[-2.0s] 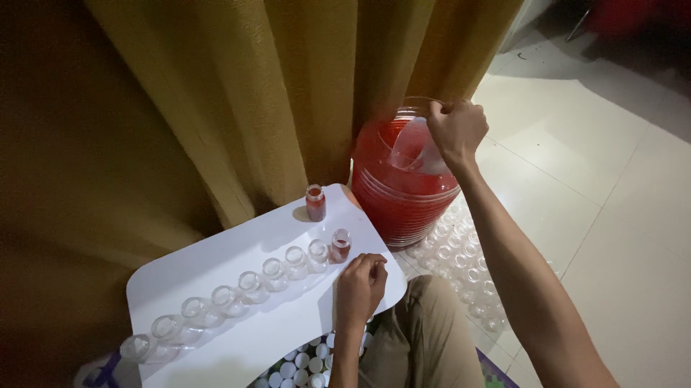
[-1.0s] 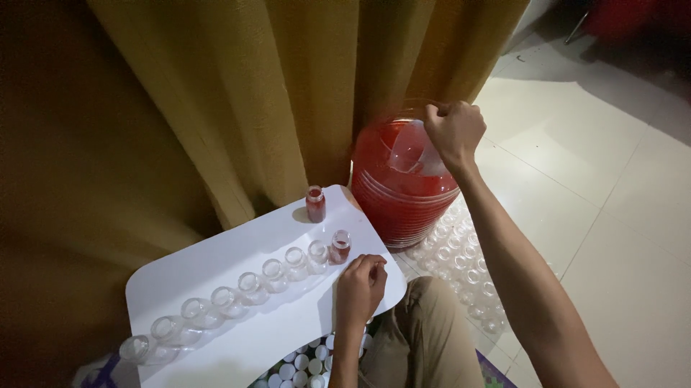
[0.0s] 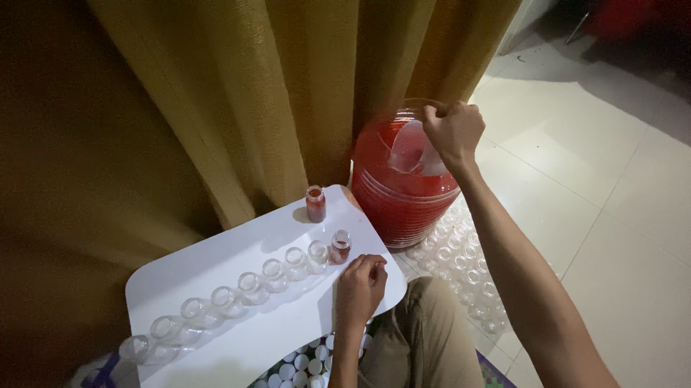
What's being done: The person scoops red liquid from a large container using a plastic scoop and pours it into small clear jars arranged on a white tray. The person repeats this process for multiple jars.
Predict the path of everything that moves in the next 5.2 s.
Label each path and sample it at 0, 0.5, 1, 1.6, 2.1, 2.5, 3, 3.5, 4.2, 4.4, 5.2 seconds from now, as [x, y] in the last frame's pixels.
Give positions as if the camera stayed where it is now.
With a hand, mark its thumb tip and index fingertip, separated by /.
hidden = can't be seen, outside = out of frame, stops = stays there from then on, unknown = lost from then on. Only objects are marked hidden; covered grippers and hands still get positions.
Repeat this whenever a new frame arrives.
translucent plastic measuring scoop: [416, 149] [415, 149] [415, 148] [419, 138] [433, 106] [402, 157] [379, 210] [365, 218] stops
right hand: [437, 111]/[446, 128] [434, 109]/[430, 116] [432, 110]/[436, 133] [458, 99]/[454, 124] [488, 61]/[489, 90] [446, 103]/[441, 129] [395, 165]/[402, 189] [382, 170]/[397, 196] [375, 170]/[394, 193] [376, 170]/[393, 195] [373, 172]/[389, 194]

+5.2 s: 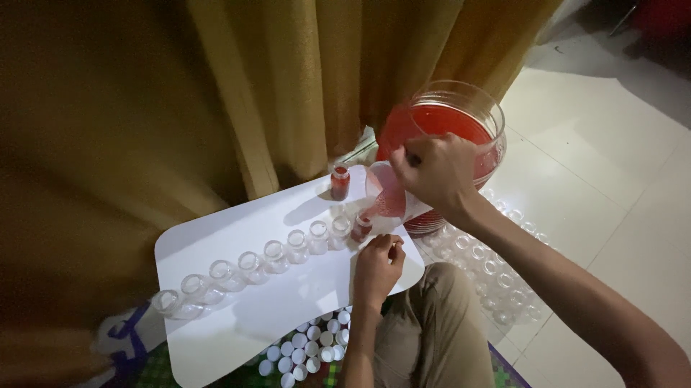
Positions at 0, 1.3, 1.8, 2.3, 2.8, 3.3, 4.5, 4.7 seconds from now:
translucent plastic measuring scoop: [391, 194] [387, 194] [386, 193] [387, 194] [385, 194] [387, 193] [441, 106] [441, 109]
left hand: [397, 245]/[400, 245] [398, 244]/[400, 244] [397, 244]/[400, 244] [397, 244]/[400, 244] [397, 243]/[401, 244] [397, 242]/[400, 243] [384, 228]/[386, 200] [366, 226]/[364, 207]
right hand: [404, 149]/[418, 173] [395, 155]/[413, 174] [397, 152]/[410, 174] [395, 154]/[412, 174] [391, 154]/[406, 175] [395, 152]/[413, 172] [477, 86]/[469, 110] [478, 90]/[472, 110]

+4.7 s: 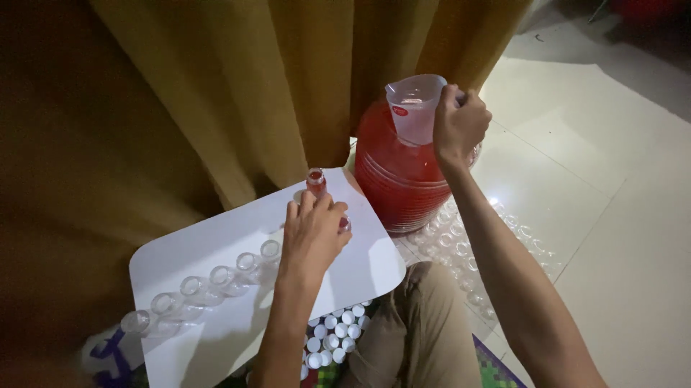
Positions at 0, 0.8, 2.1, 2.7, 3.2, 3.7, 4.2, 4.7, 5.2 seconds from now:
translucent plastic measuring scoop: [416, 109] [415, 108] [439, 92] [419, 124] [428, 153] [413, 137] [425, 155] [411, 139] [412, 153]
small clear jar with red liquid: [342, 225] [291, 198] stops
left hand: [345, 231]/[343, 212] [303, 195]/[289, 191] [399, 250]/[403, 233] [389, 254]/[393, 251] [388, 254]/[392, 252] stops
right hand: [450, 88]/[447, 108] [451, 87]/[443, 107] [455, 61]/[479, 88] [410, 124]/[420, 107] [422, 146]/[442, 147] [407, 119]/[418, 110] [419, 145]/[445, 145] [421, 111]/[429, 118] [428, 137]/[435, 149]

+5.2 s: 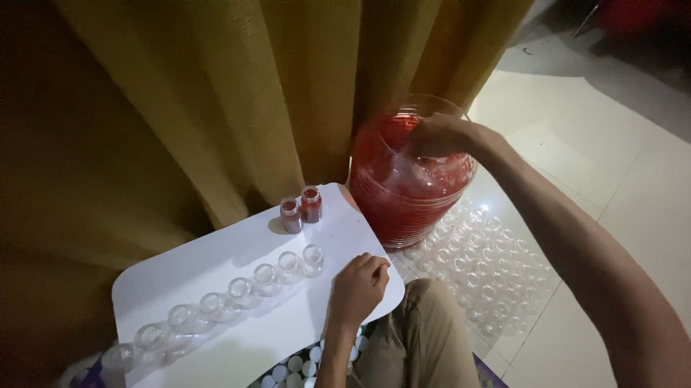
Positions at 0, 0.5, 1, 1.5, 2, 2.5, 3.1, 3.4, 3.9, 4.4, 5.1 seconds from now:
translucent plastic measuring scoop: [408, 167] [414, 138] [406, 167] [392, 174] [398, 152] [408, 141] [420, 135] [430, 136] [435, 146] [435, 148] [439, 142]
right hand: [425, 152]/[432, 163] [415, 137]/[406, 121] [430, 152]/[424, 149] [424, 155]/[411, 156] [429, 139]/[431, 151] [439, 128]/[433, 139] [453, 128]/[451, 133] [466, 132]/[460, 139] [474, 157]/[463, 161] [466, 161]/[461, 165] [478, 155]/[478, 159]

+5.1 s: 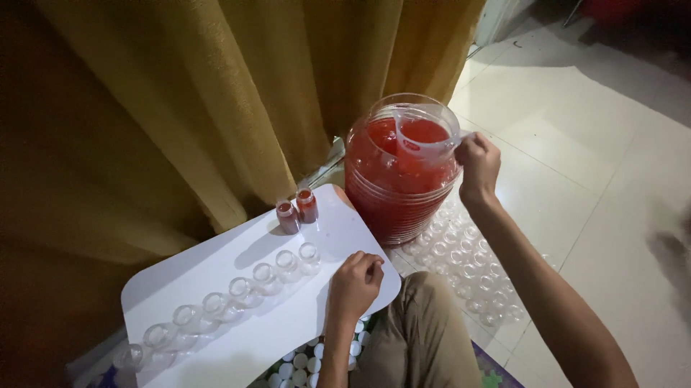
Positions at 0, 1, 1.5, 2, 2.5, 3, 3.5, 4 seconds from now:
translucent plastic measuring scoop: [425, 139] [419, 124] [413, 128] stops
right hand: [464, 149]/[464, 153] [468, 94]/[460, 117] [460, 97]/[452, 117] [455, 97]/[448, 121] [453, 97]/[449, 121] [453, 95]/[444, 120] [454, 98]/[443, 118] [454, 99]/[448, 120]

